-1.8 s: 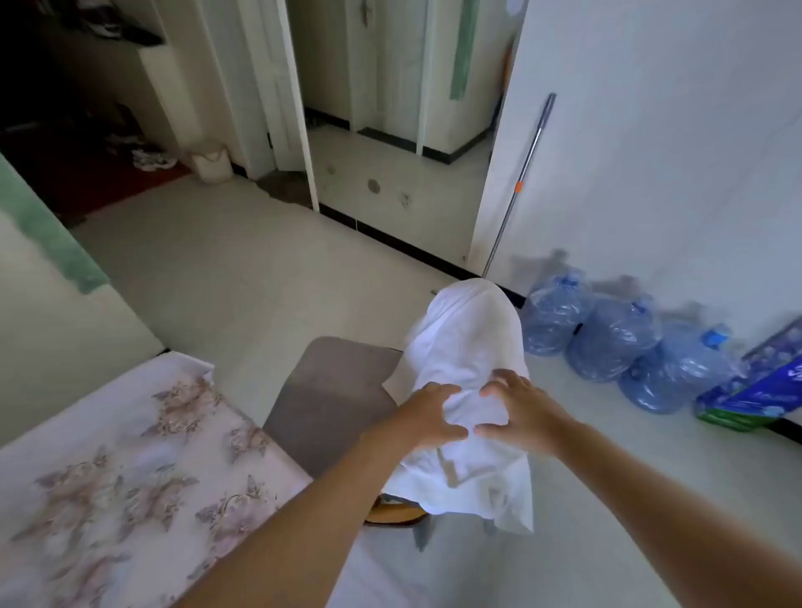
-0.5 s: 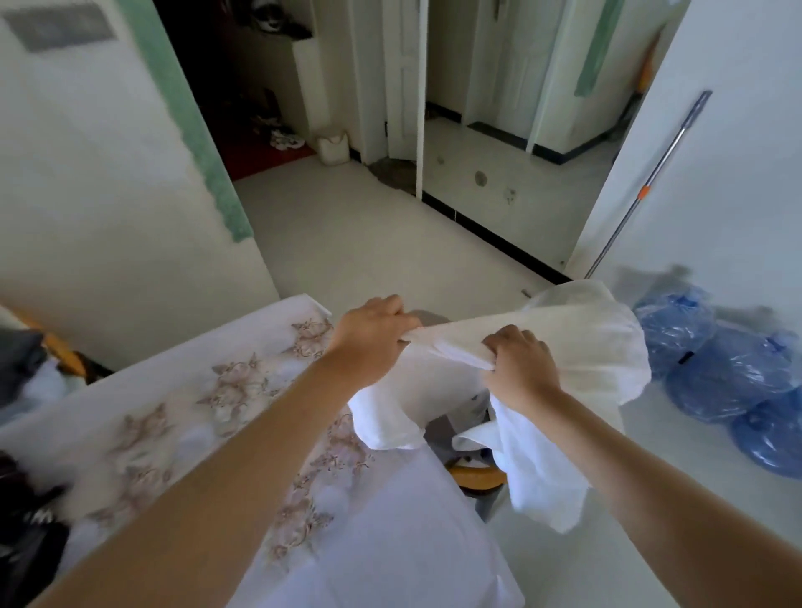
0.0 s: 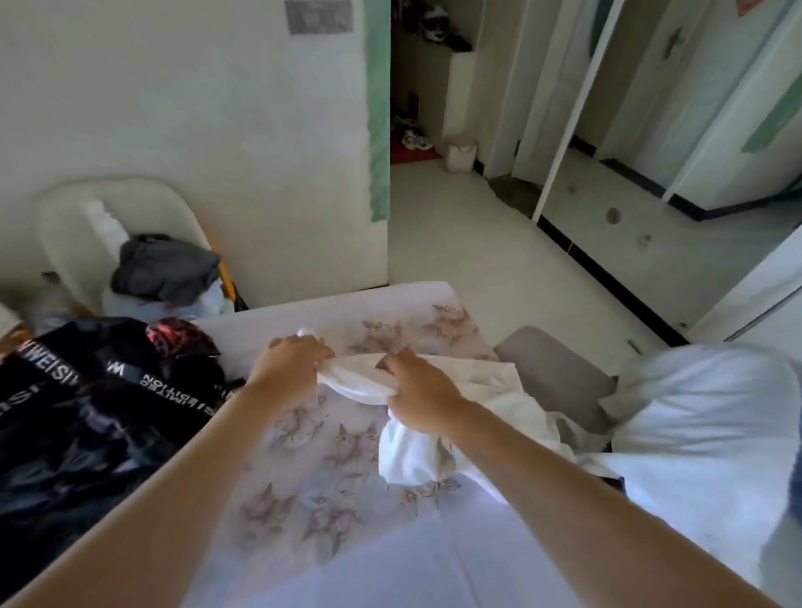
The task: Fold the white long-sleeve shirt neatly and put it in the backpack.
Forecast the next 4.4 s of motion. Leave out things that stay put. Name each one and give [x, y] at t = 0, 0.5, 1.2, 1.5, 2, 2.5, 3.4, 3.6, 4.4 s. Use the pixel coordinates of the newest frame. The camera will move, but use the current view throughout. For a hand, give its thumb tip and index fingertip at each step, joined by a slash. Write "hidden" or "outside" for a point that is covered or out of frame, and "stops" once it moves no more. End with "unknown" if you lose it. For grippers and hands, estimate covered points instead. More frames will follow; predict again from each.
white long-sleeve shirt: [457, 420] [402, 437] [402, 405] [399, 400] [351, 405] [321, 414] [350, 405] [356, 407] [352, 360]
left hand: [307, 362]/[333, 355] [333, 407]/[360, 402] [310, 342]/[321, 326] [288, 404]/[289, 375] [182, 457]/[190, 418] [294, 448]/[301, 441] [282, 388]/[285, 369] [319, 405]/[298, 372] [315, 373]/[319, 339]
right hand: [397, 393]/[380, 368] [422, 389]/[406, 388] [406, 344]/[391, 328] [351, 405]/[337, 375] [287, 439]/[253, 429] [339, 473]/[343, 441] [418, 387]/[414, 340] [415, 385]/[420, 370] [389, 353]/[375, 339]

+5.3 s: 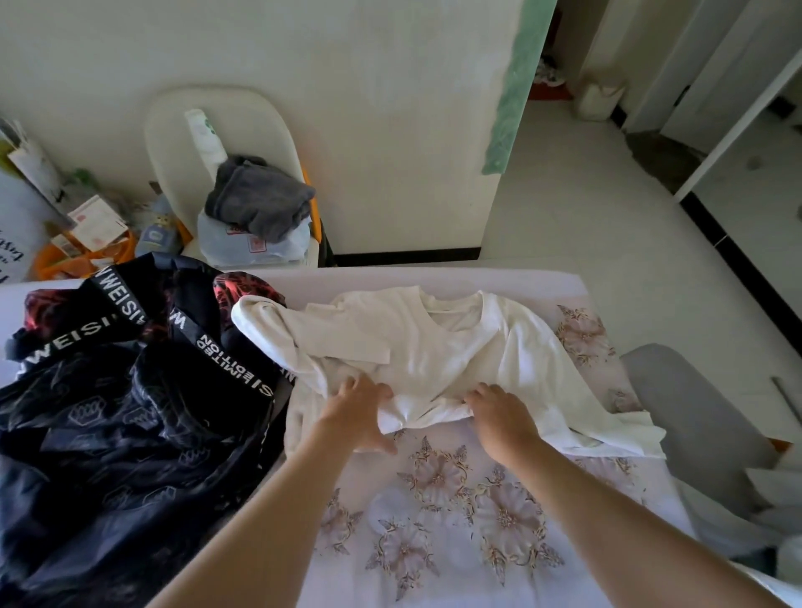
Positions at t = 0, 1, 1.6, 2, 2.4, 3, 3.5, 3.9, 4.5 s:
white long-sleeve shirt: [432, 370] [454, 363] [467, 374] [471, 364] [476, 361] [487, 441] [473, 465] [440, 449] [476, 527]
left hand: [393, 446]/[390, 398] [395, 392]/[395, 392] [370, 352]/[383, 336] [456, 417]/[458, 370] [502, 405]/[488, 363] [480, 547]/[492, 530] [350, 535]/[388, 498] [380, 463]/[393, 458] [439, 513]/[456, 490]
right hand: [481, 419]/[470, 408] [520, 402]/[507, 373] [547, 360]/[552, 354] [511, 418]/[508, 365] [529, 359]/[514, 356] [579, 519]/[582, 524] outside/[415, 551] [479, 484]/[490, 511] [545, 517]/[526, 488]

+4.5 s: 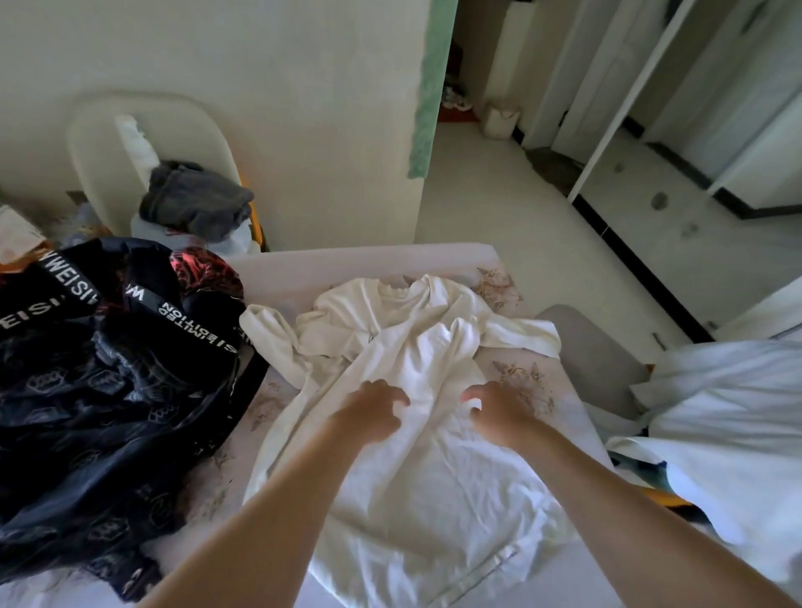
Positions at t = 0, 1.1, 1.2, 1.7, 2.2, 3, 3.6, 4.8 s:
white long-sleeve shirt: [426, 426] [444, 385] [444, 383] [425, 365] [419, 358] [428, 339] [464, 349] [424, 377]
left hand: [395, 417]/[407, 402] [415, 313]/[420, 300] [418, 311]/[420, 300] [355, 273]/[353, 270] [375, 306]/[372, 284] [545, 325]/[538, 318] [451, 276]/[464, 268] [396, 350]/[384, 348]
right hand: [477, 406]/[462, 393] [483, 318]/[491, 316] [488, 309]/[494, 316] [449, 272]/[449, 276] [435, 303]/[431, 278] [554, 320]/[550, 326] [506, 267]/[491, 258] [453, 323]/[438, 319]

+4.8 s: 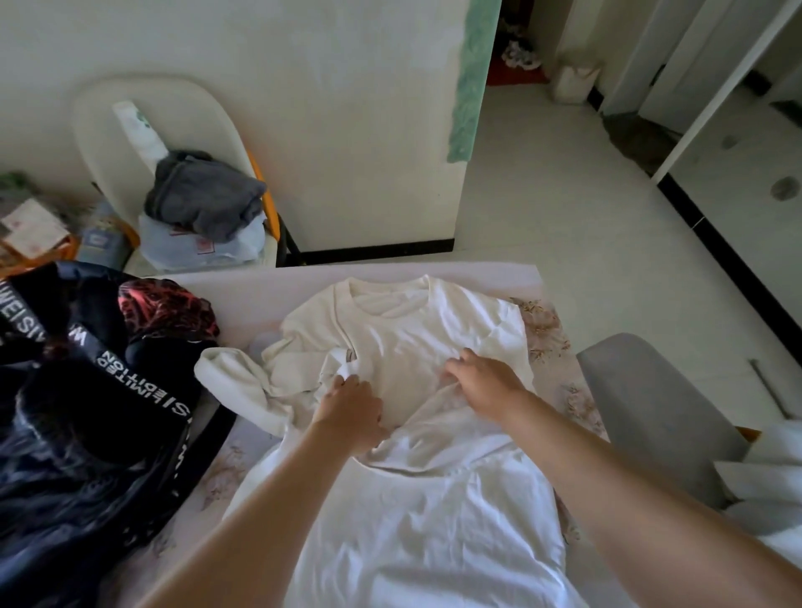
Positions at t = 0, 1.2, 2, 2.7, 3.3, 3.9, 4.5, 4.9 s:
white long-sleeve shirt: [420, 458] [447, 467] [388, 459] [373, 471] [351, 539] [358, 547] [363, 519] [342, 561]
left hand: [385, 421]/[374, 412] [403, 417]/[412, 424] [239, 397]/[257, 381] [233, 479]/[254, 483] [179, 599]/[207, 593] [206, 607]/[242, 591] outside/[267, 602] outside
right hand: [468, 384]/[450, 375] [551, 442]/[548, 435] [323, 423]/[310, 376] [291, 480]/[288, 461] outside/[271, 603] outside outside/[357, 574] outside

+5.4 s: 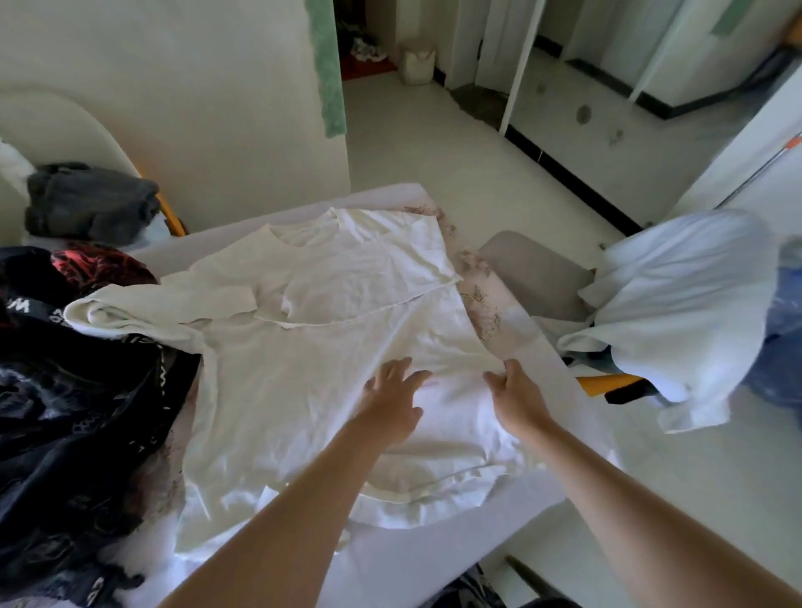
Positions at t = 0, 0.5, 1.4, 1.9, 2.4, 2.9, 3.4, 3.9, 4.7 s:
white long-sleeve shirt: [345, 364] [360, 357] [323, 330] [343, 320] [349, 326] [334, 317] [346, 325] [343, 326] [336, 325]
left hand: [420, 406]/[430, 369] [402, 361]/[409, 358] [193, 310]/[175, 275] [302, 270]/[315, 258] [254, 290]/[277, 268] [235, 237]/[242, 239] [276, 294]/[284, 266] [247, 321]/[254, 289] [247, 286]/[251, 288]
right hand: [489, 373]/[499, 376] [437, 355]/[414, 327] [237, 285]/[231, 290] [394, 227]/[388, 231] [330, 287]/[321, 282] [338, 291]/[341, 291] [402, 259]/[409, 253] [369, 277]/[366, 265] [389, 260]/[387, 269]

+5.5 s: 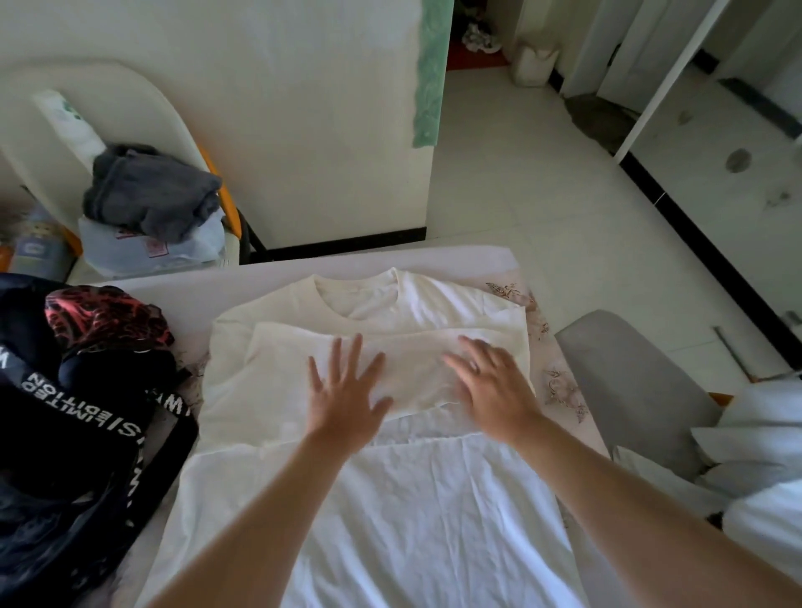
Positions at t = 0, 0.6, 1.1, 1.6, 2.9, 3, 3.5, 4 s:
white long-sleeve shirt: [376, 451] [388, 458] [375, 517] [359, 579] [364, 412] [364, 416] [364, 378] [369, 397]
left hand: [392, 394]/[382, 353] [376, 429]/[408, 402] [475, 575]/[485, 520] outside [368, 468]/[381, 440] [363, 454]/[374, 443] [363, 434]/[362, 388] [306, 466]/[316, 465]
right hand: [467, 382]/[453, 355] [527, 399]/[494, 381] [571, 569]/[570, 512] outside [470, 397]/[446, 383] [458, 379]/[456, 384] [410, 405]/[406, 346] [453, 445]/[417, 429]

